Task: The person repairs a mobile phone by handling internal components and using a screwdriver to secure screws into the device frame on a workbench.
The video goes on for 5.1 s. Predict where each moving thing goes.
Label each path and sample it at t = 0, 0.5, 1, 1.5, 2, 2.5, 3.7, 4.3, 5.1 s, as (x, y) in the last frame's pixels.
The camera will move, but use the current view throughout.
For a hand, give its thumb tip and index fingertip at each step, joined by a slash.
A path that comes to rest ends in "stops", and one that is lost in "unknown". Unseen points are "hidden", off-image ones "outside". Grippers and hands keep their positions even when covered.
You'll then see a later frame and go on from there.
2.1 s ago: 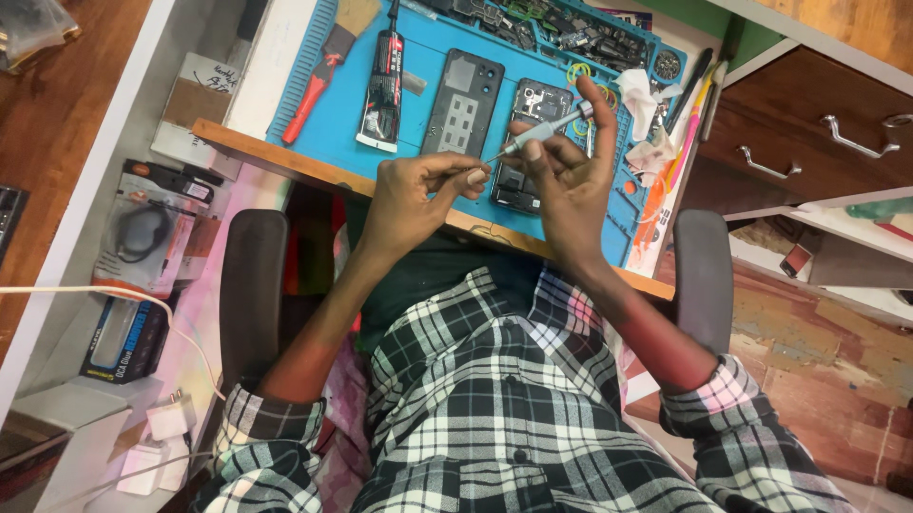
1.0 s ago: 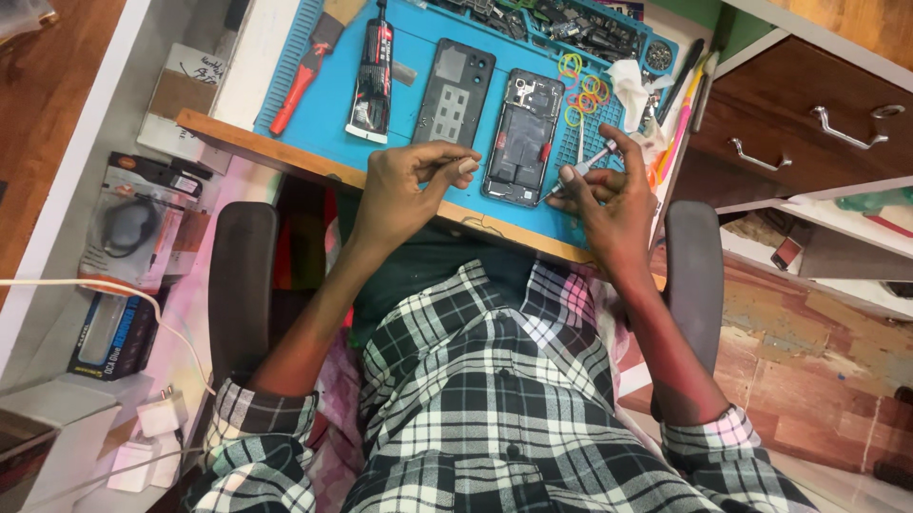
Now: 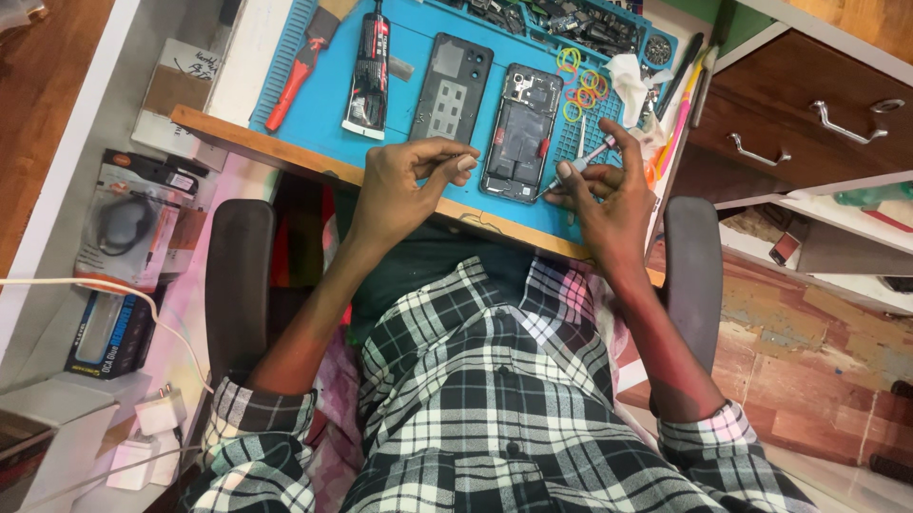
small grey-green precision screwdriver: (579, 164) (578, 166) (559, 185) (553, 182) (550, 182) (555, 178) (528, 128) (557, 155) (553, 159)
right hand: (562, 169)/(601, 124) (558, 174)/(609, 116) (568, 199)/(557, 164) (547, 204)/(557, 156) (555, 198)/(560, 152) (558, 192)/(560, 150) (518, 142)/(568, 78) (552, 169)/(585, 103) (547, 178)/(571, 111)

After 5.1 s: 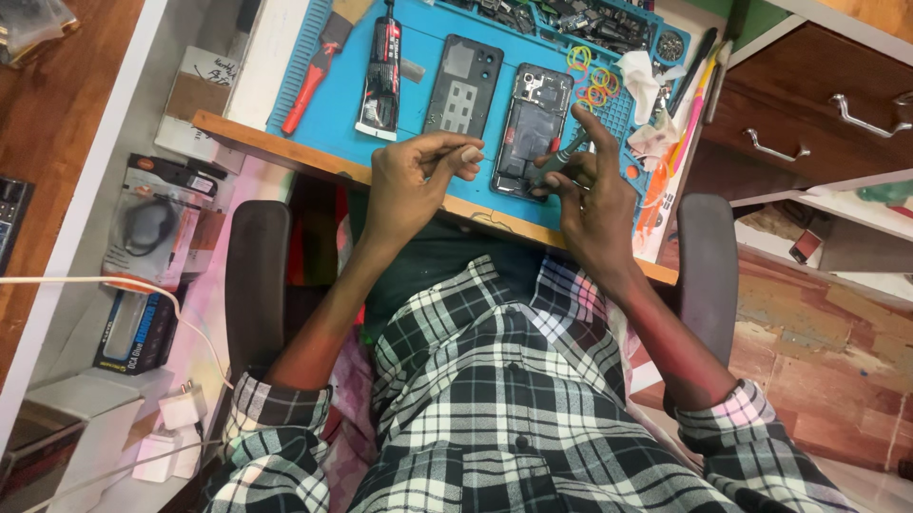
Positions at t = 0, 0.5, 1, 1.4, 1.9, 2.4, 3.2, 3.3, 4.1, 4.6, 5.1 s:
small grey-green precision screwdriver: (562, 157) (564, 156) (561, 158) (561, 159) (562, 159) (561, 160) (548, 179) (544, 180) (542, 175) (535, 175) (536, 115)
right hand: (556, 176)/(580, 109) (563, 175)/(587, 108) (561, 176)/(583, 111) (559, 177)/(580, 112) (562, 175)/(584, 111) (564, 177)/(582, 110) (554, 187)/(542, 150) (547, 195)/(535, 162) (553, 192)/(545, 148) (538, 194)/(533, 146) (523, 134)/(577, 60)

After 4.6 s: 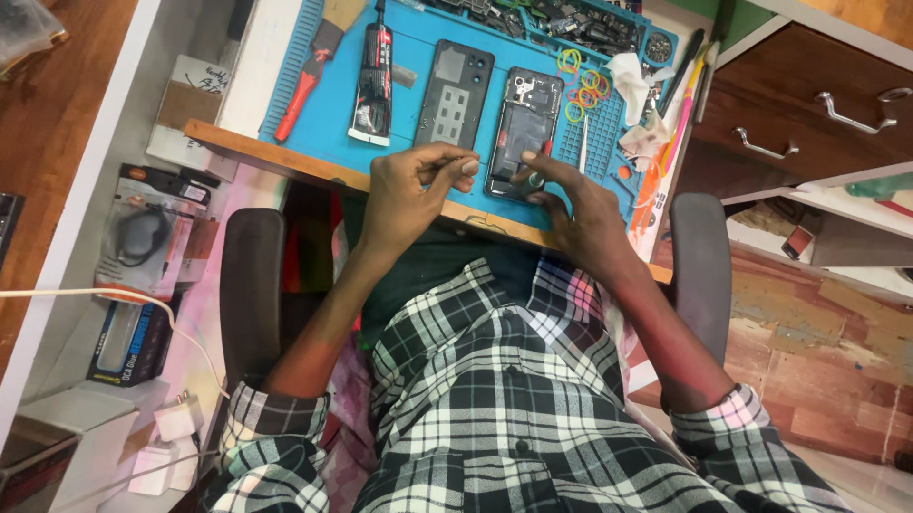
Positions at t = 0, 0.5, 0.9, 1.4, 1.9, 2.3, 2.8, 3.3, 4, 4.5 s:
small grey-green precision screwdriver: (529, 177) (529, 117) (520, 126) (555, 129) (546, 155) (542, 157) (540, 159) (526, 168) (516, 178) (515, 176)
right hand: (532, 196)/(526, 149) (516, 136)/(569, 62) (506, 141)/(561, 71) (539, 143)/(599, 77) (535, 174)/(573, 103) (530, 176)/(567, 105) (529, 177)/(564, 108) (525, 185)/(531, 129) (529, 199)/(505, 152) (537, 189)/(512, 151)

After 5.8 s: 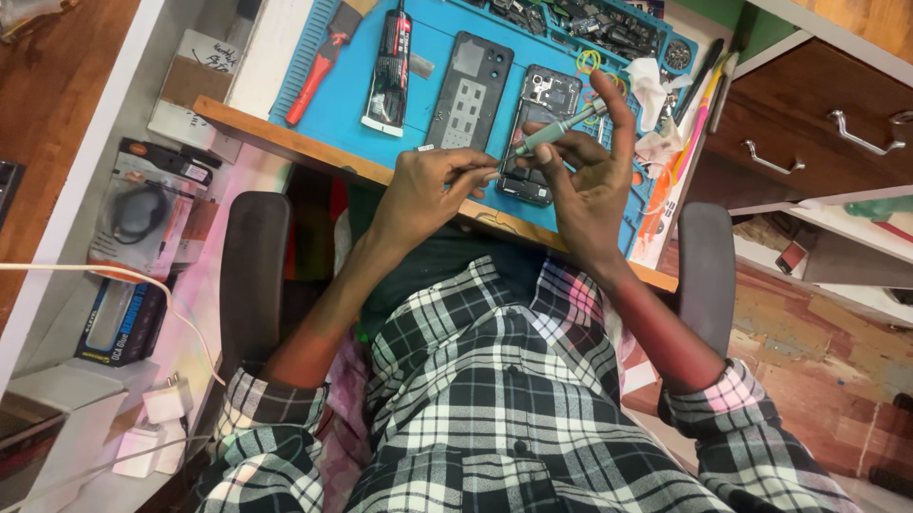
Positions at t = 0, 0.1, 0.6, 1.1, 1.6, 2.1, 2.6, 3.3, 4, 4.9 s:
small grey-green precision screwdriver: (549, 133) (545, 134) (539, 135) (566, 141) (571, 150) (568, 149) (566, 150) (544, 164) (542, 164) (556, 143)
right hand: (537, 146)/(601, 76) (536, 150)/(599, 83) (529, 149)/(588, 81) (561, 150)/(612, 92) (565, 155)/(607, 104) (561, 154)/(603, 103) (558, 157)/(608, 98) (555, 182)/(552, 138) (548, 179)/(539, 129) (547, 155)/(598, 85)

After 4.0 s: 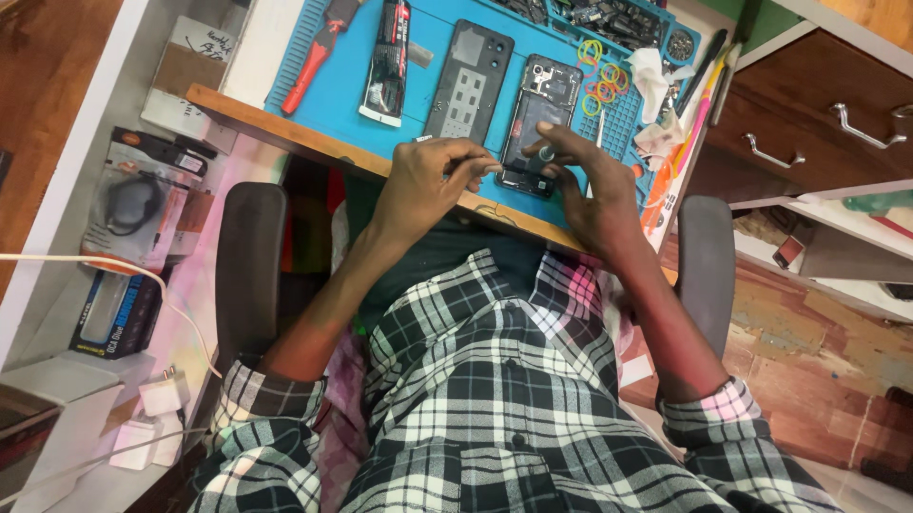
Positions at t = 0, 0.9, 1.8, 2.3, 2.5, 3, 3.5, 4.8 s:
small grey-green precision screwdriver: (544, 155) (558, 134) (548, 125) (546, 130) (545, 131) (541, 131) (519, 147) (522, 142)
left hand: (495, 164)/(493, 161) (493, 167)/(492, 163) (490, 164)/(489, 160) (473, 141)/(478, 128) (474, 143)/(480, 127) (481, 147)/(482, 124) (487, 153)/(486, 149) (472, 149)/(483, 134)
right hand: (549, 171)/(542, 119) (549, 146)/(603, 75) (547, 133)/(593, 73) (541, 134)/(578, 77) (540, 133)/(579, 76) (531, 141)/(573, 77) (519, 167)/(516, 118) (536, 165)/(525, 107)

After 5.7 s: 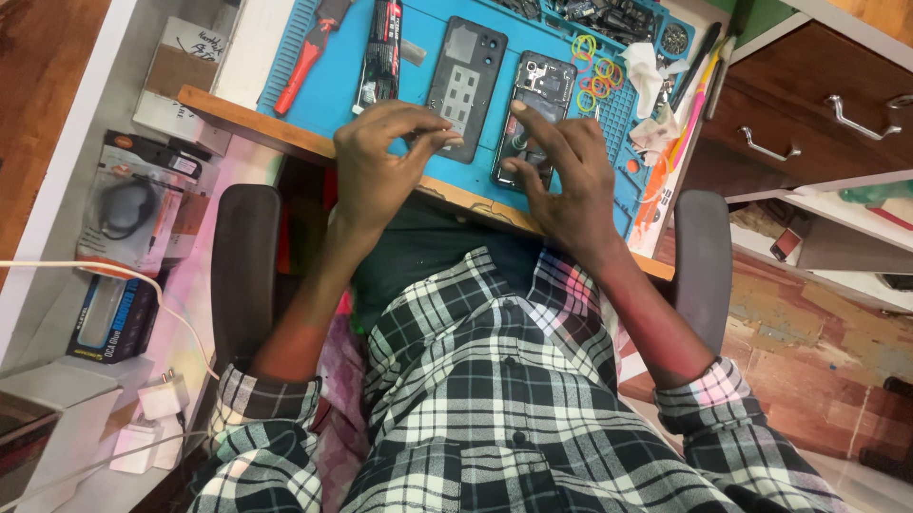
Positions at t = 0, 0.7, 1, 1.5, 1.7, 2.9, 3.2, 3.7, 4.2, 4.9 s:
small grey-green precision screwdriver: (518, 143) (511, 144) (538, 124) (531, 126) (531, 126) (539, 135) (538, 135) (535, 137) (526, 143) (516, 150)
left hand: (455, 132)/(444, 118) (485, 165)/(474, 157) (488, 168)/(475, 158) (490, 169)/(477, 154) (489, 168)/(478, 155) (486, 159)/(470, 152) stops
right hand: (515, 162)/(521, 109) (520, 158)/(510, 109) (531, 134)/(587, 67) (524, 139)/(579, 71) (524, 138)/(578, 75) (532, 145)/(576, 79) (531, 148)/(576, 80) (526, 154)/(562, 85) (522, 156)/(548, 89) (527, 160)/(509, 121)

